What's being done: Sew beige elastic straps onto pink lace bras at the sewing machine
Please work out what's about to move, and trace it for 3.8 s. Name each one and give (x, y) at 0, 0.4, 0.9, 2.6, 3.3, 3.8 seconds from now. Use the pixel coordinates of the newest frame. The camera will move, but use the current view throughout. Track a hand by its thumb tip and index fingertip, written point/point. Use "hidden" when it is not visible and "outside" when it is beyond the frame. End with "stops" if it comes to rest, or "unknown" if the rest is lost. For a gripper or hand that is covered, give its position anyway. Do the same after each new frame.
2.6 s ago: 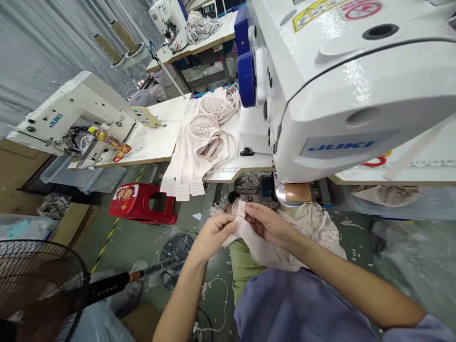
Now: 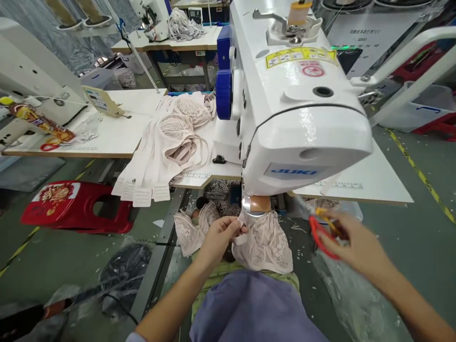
pale pink lace bra: (251, 243) (248, 245) (248, 242) (264, 239) (274, 241) (269, 235)
scissors with red and yellow handles: (322, 230) (270, 247) (275, 251) (335, 163) stops
left hand: (244, 219)/(244, 226) (249, 224)/(250, 231) (245, 217)/(241, 230) (259, 227)/(257, 231) (271, 226)/(261, 242) (257, 216)/(259, 209)
right hand: (315, 237)/(312, 221) (270, 253)/(266, 237) (277, 260)/(270, 242) (271, 226)/(253, 215) (275, 216)/(275, 226) (266, 189)/(268, 191)

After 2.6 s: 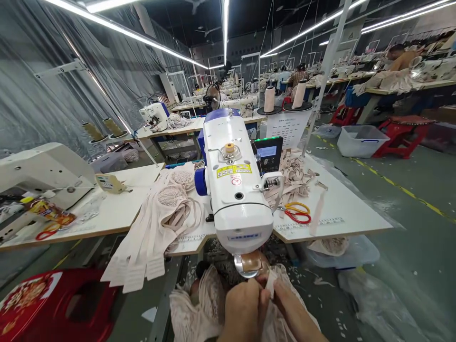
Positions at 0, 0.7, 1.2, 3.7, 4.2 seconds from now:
pale pink lace bra: (269, 309) (275, 308) (269, 301) (269, 296) (261, 300)
left hand: (261, 292)/(262, 300) (268, 288)/(263, 314) (253, 278)/(255, 269) (243, 267)/(248, 265) (257, 300)/(254, 289)
right hand: (271, 288)/(251, 278) (268, 275)/(273, 288) (256, 244)/(258, 246) (269, 243)/(264, 238) (274, 286)/(275, 290)

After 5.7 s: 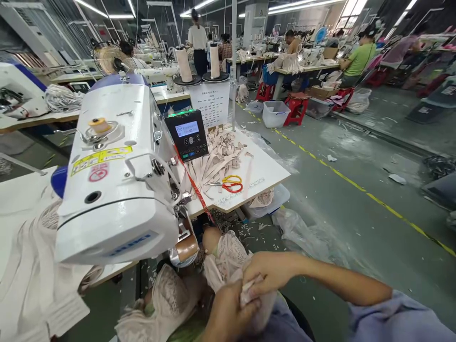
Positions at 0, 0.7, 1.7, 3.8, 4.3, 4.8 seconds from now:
pale pink lace bra: (224, 271) (223, 278) (207, 302) (202, 291) (202, 298) (203, 277)
left hand: (240, 296)/(236, 306) (227, 296)/(230, 292) (203, 283)/(198, 310) (189, 259)/(198, 251) (189, 260)/(197, 253) (181, 268)/(186, 261)
right hand: (251, 287)/(250, 286) (235, 269)/(230, 274) (215, 268)/(216, 274) unknown

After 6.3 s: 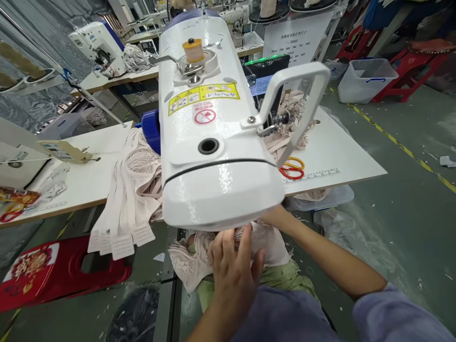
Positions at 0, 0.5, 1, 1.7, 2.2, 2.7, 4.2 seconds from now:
pale pink lace bra: (258, 243) (258, 246) (261, 246) (246, 246) (245, 242) (246, 250) (236, 258)
left hand: (256, 246)/(248, 225) (251, 243)/(248, 222) (249, 243)/(248, 223) (221, 231)/(215, 216) (219, 226)/(219, 231) (213, 234)/(208, 223) (179, 240)/(181, 253)

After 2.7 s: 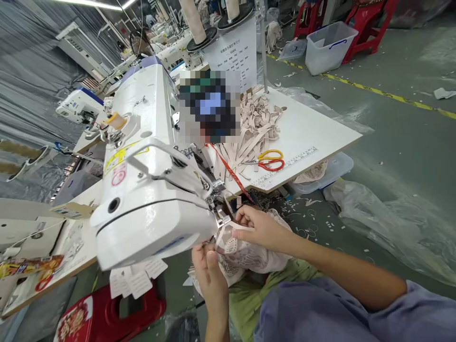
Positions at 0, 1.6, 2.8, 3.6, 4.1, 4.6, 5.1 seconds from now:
pale pink lace bra: (242, 255) (239, 265) (235, 255) (247, 261) (232, 263) stops
left hand: (208, 250)/(205, 239) (178, 265)/(185, 275) (242, 249)/(249, 233) (252, 263)/(252, 257) (240, 260)/(243, 255) (246, 263)/(251, 258) (247, 263)/(249, 258)
right hand: (232, 233)/(237, 224) (268, 236)/(270, 233) (244, 243)/(252, 239) (265, 246)/(268, 246) (247, 260)/(244, 261) (250, 258)/(250, 260) (252, 260)/(252, 265)

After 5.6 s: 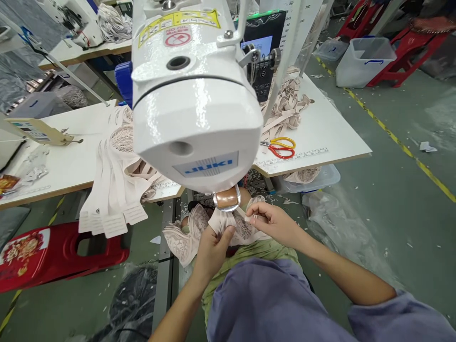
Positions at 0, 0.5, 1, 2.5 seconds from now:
pale pink lace bra: (225, 226) (229, 226) (229, 226) (231, 217)
left hand: (235, 224)/(237, 222) (242, 229)/(245, 233) (246, 229)/(241, 235) (230, 226)/(232, 204)
right hand: (250, 219)/(247, 219) (251, 226)/(253, 225) (246, 232)/(248, 233) (236, 199)/(241, 201)

